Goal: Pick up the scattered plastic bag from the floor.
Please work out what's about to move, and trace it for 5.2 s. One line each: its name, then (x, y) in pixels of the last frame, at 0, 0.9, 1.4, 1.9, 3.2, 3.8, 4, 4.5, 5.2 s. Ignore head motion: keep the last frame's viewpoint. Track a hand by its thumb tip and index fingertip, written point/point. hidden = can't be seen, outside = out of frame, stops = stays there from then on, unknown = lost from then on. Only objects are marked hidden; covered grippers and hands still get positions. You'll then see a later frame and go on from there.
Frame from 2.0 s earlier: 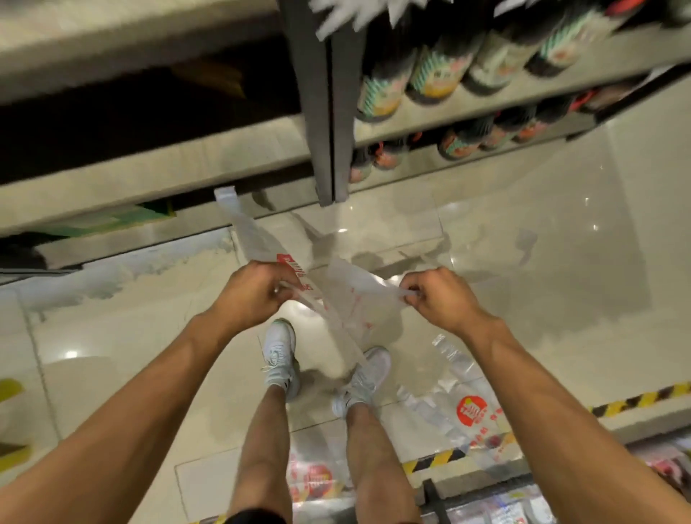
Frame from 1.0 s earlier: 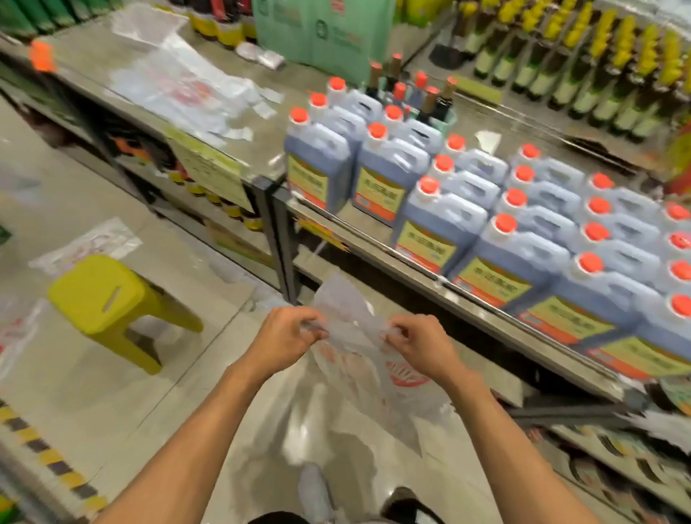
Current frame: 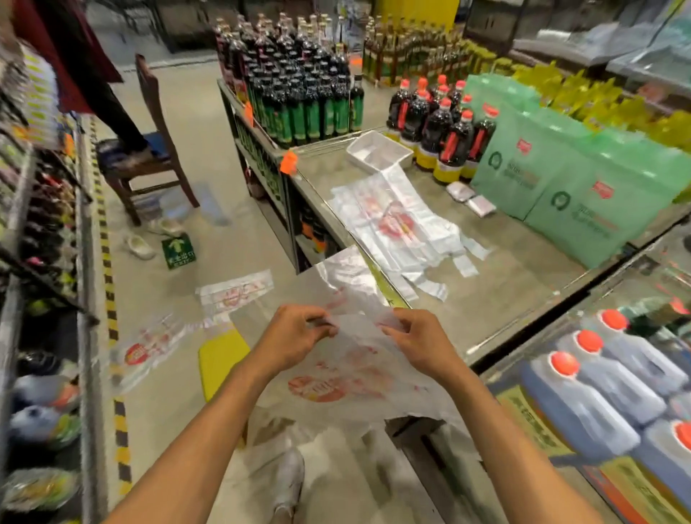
translucent plastic bag with red logo: (329, 373) (354, 197) (389, 168) (400, 163) (391, 187) hidden hidden hidden hidden
translucent plastic bag with red logo: (405, 384) (412, 243) (423, 229) (428, 218) hidden hidden hidden hidden hidden
left hand: (332, 327)/(330, 328) (377, 184)/(379, 179) (410, 156)/(413, 153) (428, 172)/(432, 175) (435, 270)/(464, 267) outside outside outside unknown
right hand: (373, 324)/(376, 330) (407, 199)/(408, 194) (437, 188)/(438, 188) (438, 189)/(436, 183) (443, 287)/(471, 297) outside outside outside unknown

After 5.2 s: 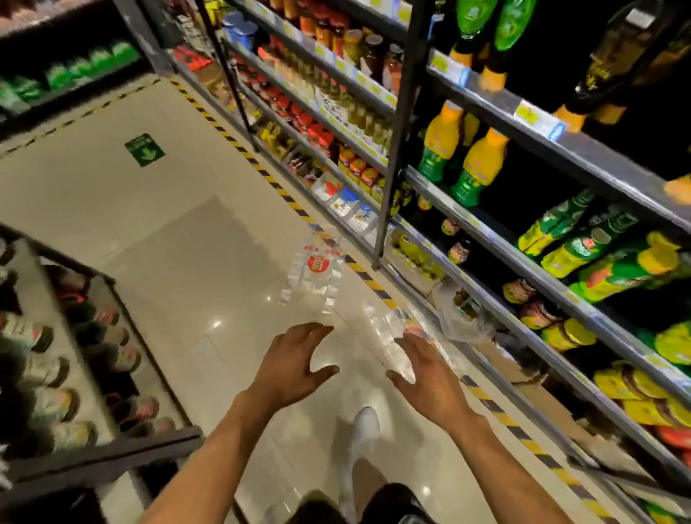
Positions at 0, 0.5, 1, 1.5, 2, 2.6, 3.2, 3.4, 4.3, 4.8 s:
translucent plastic bag with red logo: (317, 265) (317, 265) (317, 265) (317, 265) (317, 265) (329, 271) (344, 290) (356, 294) (474, 396) outside
translucent plastic bag with red logo: (402, 333) (402, 333) (402, 333) (402, 333) (402, 333) (409, 341) (385, 320) (389, 312) (461, 470) outside
left hand: (338, 362)/(330, 321) (344, 272)/(344, 250) (342, 271)/(344, 256) (343, 295)/(344, 281) (339, 295)/(334, 278) (333, 291)/(330, 291) (344, 291)/(342, 291) (356, 296)/(355, 294) (488, 409)/(504, 407) outside
right hand: (389, 368)/(398, 335) (388, 301)/(405, 285) (383, 305)/(401, 298) (379, 324)/(394, 317) (376, 337)/(386, 331) (392, 341)/(392, 336) (392, 339)/(395, 333) (398, 333)/(398, 331) outside outside

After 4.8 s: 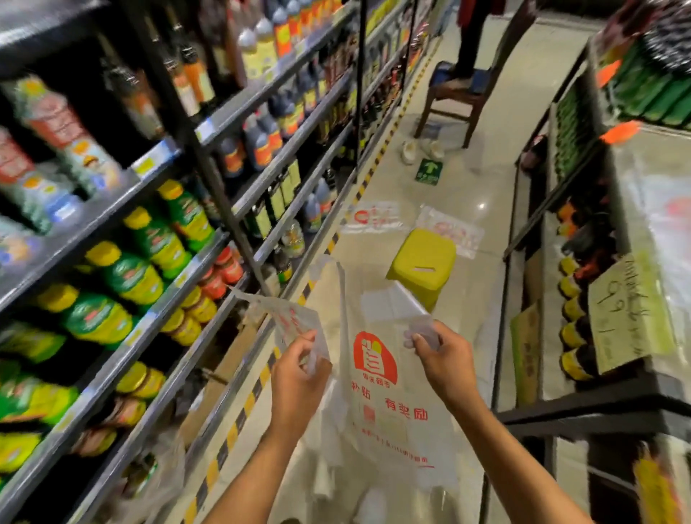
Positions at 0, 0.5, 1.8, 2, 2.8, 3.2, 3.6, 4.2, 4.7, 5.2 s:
translucent plastic bag with red logo: (308, 351) (432, 247) outside outside outside outside outside outside outside hidden
translucent plastic bag with red logo: (389, 384) (489, 274) outside outside outside outside outside outside hidden hidden
left hand: (333, 349)/(330, 342) (441, 234)/(438, 229) outside outside outside outside outside (605, 123)/(594, 122) (535, 100)/(525, 97) (511, 91)/(499, 87)
right hand: (419, 329)/(413, 328) (517, 240)/(514, 237) outside outside outside outside outside (634, 143)/(642, 135) (566, 110)/(571, 101) (539, 97)/(541, 89)

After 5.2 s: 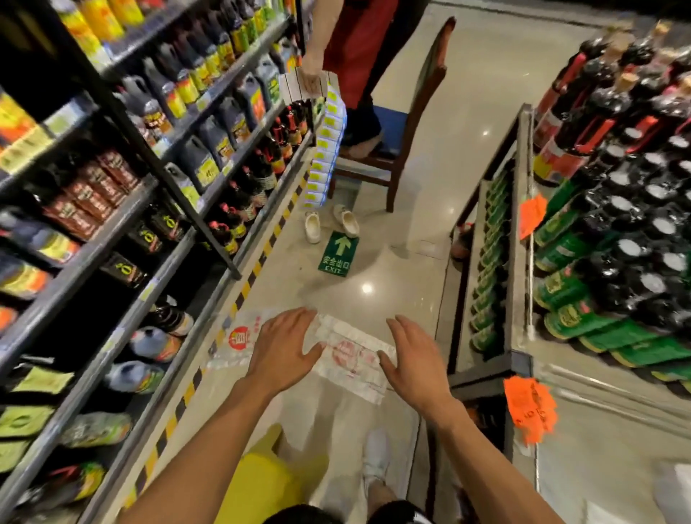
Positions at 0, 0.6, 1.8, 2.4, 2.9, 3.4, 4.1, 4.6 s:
translucent plastic bag with red logo: (240, 338) (240, 338) (240, 338) (240, 338) (257, 335) (275, 326) (315, 290) (372, 245)
translucent plastic bag with red logo: (350, 357) (350, 357) (350, 357) (350, 357) (348, 350) (330, 333) (340, 309) (392, 291)
left hand: (322, 341)/(312, 311) (293, 284)/(283, 265) (278, 349)/(275, 335) (275, 361)/(274, 349) (256, 357)/(262, 347) (270, 343)/(273, 334) (305, 313)/(306, 296) (364, 278)/(371, 268)
right hand: (378, 349)/(390, 317) (350, 294)/(357, 272) (326, 355)/(333, 340) (324, 374)/(329, 360) (333, 371)/(332, 356) (335, 346)/(333, 332) (348, 320)/(352, 312) (395, 306)/(405, 297)

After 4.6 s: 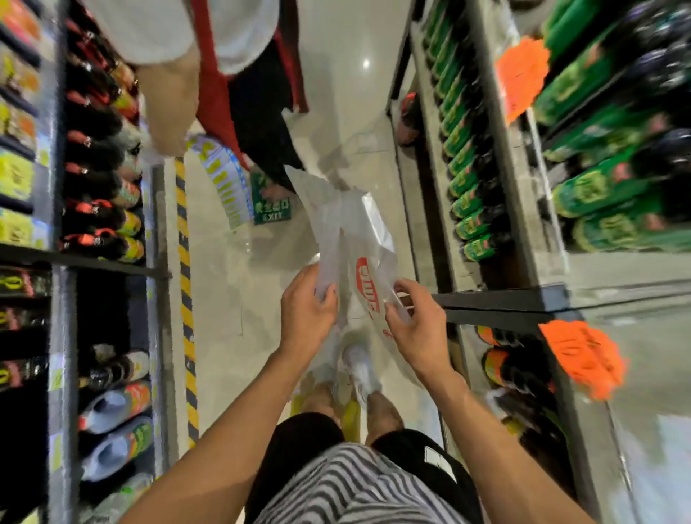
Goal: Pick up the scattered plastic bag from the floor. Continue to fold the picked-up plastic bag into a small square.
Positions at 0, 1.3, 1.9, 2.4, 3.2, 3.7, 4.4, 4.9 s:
translucent plastic bag with red logo: (324, 243) outside outside outside outside outside outside outside
translucent plastic bag with red logo: (373, 276) outside outside outside outside outside outside outside
left hand: (333, 286)/(335, 268) outside outside outside outside outside outside outside
right hand: (389, 304)/(397, 284) outside outside outside outside outside outside outside

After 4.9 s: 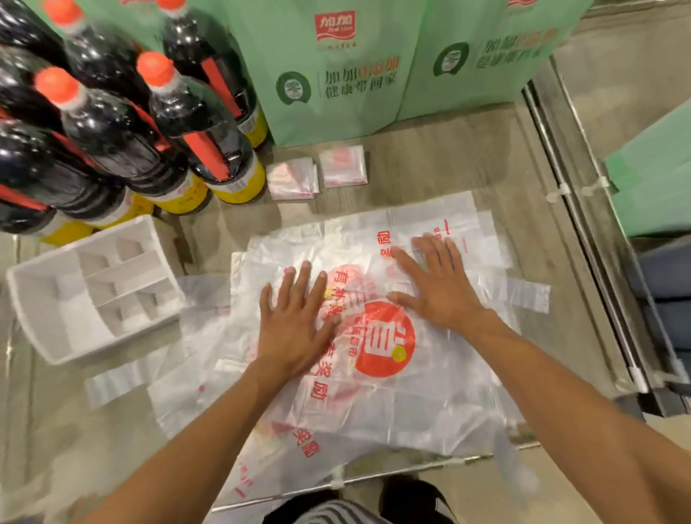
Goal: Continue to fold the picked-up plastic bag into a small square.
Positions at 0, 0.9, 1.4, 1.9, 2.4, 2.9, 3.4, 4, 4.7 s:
translucent plastic bag with red logo: (345, 340) (344, 351) (335, 372) (328, 355) (324, 335) stops
translucent plastic bag with red logo: (421, 248) (410, 243) (395, 259) (395, 254) (388, 238) (390, 237) (390, 237) (390, 237) hidden
left hand: (335, 312)/(319, 273) (329, 301)/(312, 261) (308, 341)/(283, 301) (319, 363)/(297, 323) (316, 339)/(292, 299) (303, 347)/(279, 301) (299, 328)/(273, 280) (334, 331)/(314, 276) (324, 423)/(296, 349)
right hand: (391, 293)/(399, 249) (373, 302)/(384, 253) (369, 319)/(373, 272) (360, 345)/(361, 298) (357, 320)/(358, 273) (368, 323)/(383, 270) (387, 326)/(400, 274) (376, 332)/(387, 276) (407, 400)/(419, 348)

